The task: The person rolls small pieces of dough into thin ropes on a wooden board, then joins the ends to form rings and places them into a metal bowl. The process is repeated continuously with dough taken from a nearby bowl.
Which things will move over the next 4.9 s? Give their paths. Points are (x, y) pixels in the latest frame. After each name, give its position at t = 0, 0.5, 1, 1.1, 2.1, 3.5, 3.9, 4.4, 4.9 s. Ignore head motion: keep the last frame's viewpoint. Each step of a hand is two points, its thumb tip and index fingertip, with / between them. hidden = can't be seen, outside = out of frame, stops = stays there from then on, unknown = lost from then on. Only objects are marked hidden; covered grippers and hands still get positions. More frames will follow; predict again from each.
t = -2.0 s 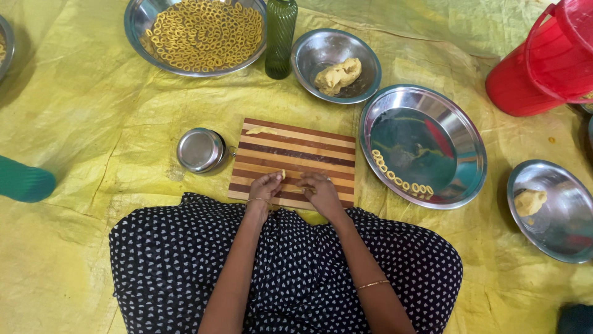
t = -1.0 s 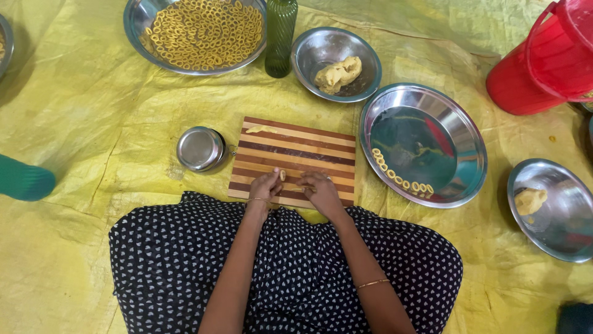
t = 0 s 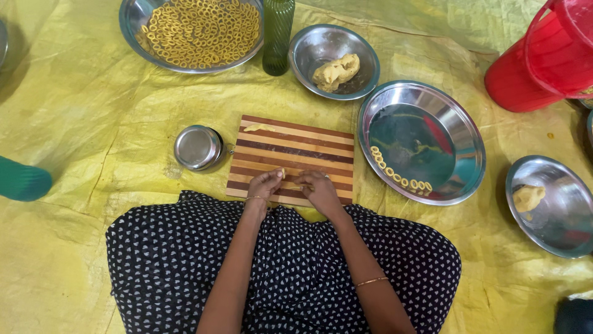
small yellow dough ring: (282, 173) (281, 171) (280, 171) (281, 172) (292, 182) (371, 144) stops
right hand: (303, 189)/(296, 183) (302, 190)/(296, 184) (302, 189)/(297, 183) (302, 189)/(296, 183) (297, 186)/(297, 183) (374, 147)/(376, 146) stops

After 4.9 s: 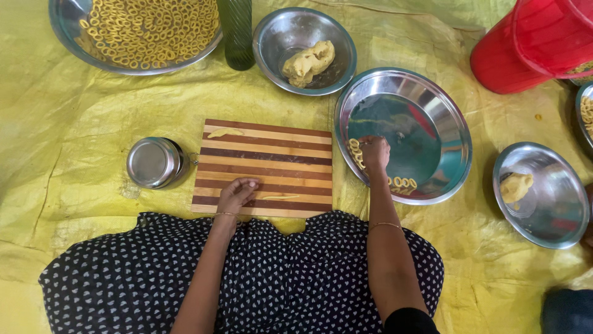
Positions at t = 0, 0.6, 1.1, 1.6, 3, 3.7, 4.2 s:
small thin strand of yellow dough: (280, 198) (280, 198) (280, 198) (275, 192) stops
left hand: (254, 183)/(258, 183) (254, 184)/(257, 184) (252, 187)/(256, 185) (263, 196)/(267, 193) (268, 196)/(269, 190) (270, 200)/(271, 194) (269, 201)/(268, 196)
right hand: (363, 145)/(361, 139) (367, 137)/(363, 130) (284, 205)/(283, 197) (282, 202)/(283, 196) (276, 200)/(276, 189) (277, 198)/(281, 188) (278, 198)/(282, 187)

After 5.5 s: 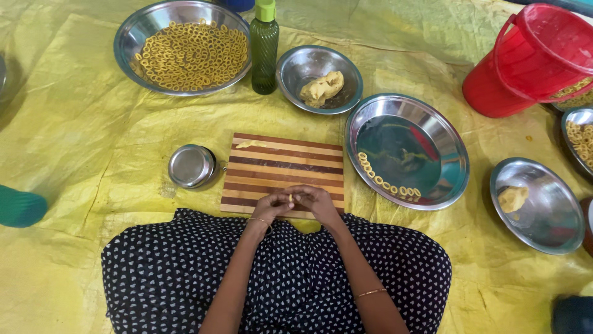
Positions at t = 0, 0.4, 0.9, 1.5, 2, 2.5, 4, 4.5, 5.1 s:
small thin strand of yellow dough: (291, 199) (292, 197) (292, 200) (291, 201) (291, 200) (288, 198) (290, 194) (307, 181) (424, 189)
left hand: (292, 205)/(291, 202) (286, 199)/(287, 195) (287, 201)/(287, 197) (289, 202)/(289, 201) (286, 201)/(287, 197) (285, 199)/(286, 196) (284, 198)/(283, 193) (278, 198)/(277, 194) (279, 191)/(278, 188)
right hand: (294, 198)/(288, 192) (296, 197)/(292, 192) (293, 201)/(292, 195) (293, 202)/(292, 197) (294, 200)/(292, 195) (292, 202)/(290, 194) (292, 203)/(294, 198) (315, 184)/(313, 180) (429, 187)/(427, 184)

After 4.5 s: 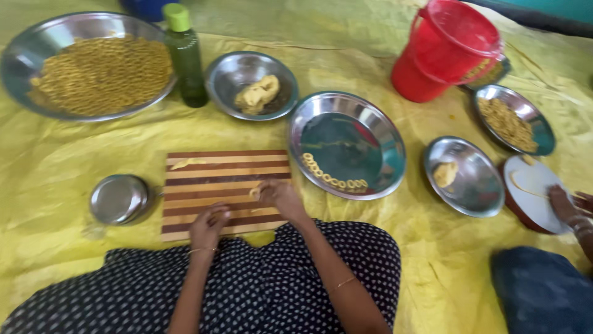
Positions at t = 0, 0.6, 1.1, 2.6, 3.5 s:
small thin strand of yellow dough: (255, 193) (373, 180) (371, 182) (366, 186) (366, 186)
left hand: (228, 215)/(227, 211) (229, 207)/(228, 204) (227, 207)/(228, 203) (227, 210)/(227, 205) (235, 206)/(235, 201)
right hand: (265, 194)/(262, 190) (378, 178)/(376, 175) (377, 179)/(371, 177) (264, 136)/(263, 126) (266, 103)/(261, 98)

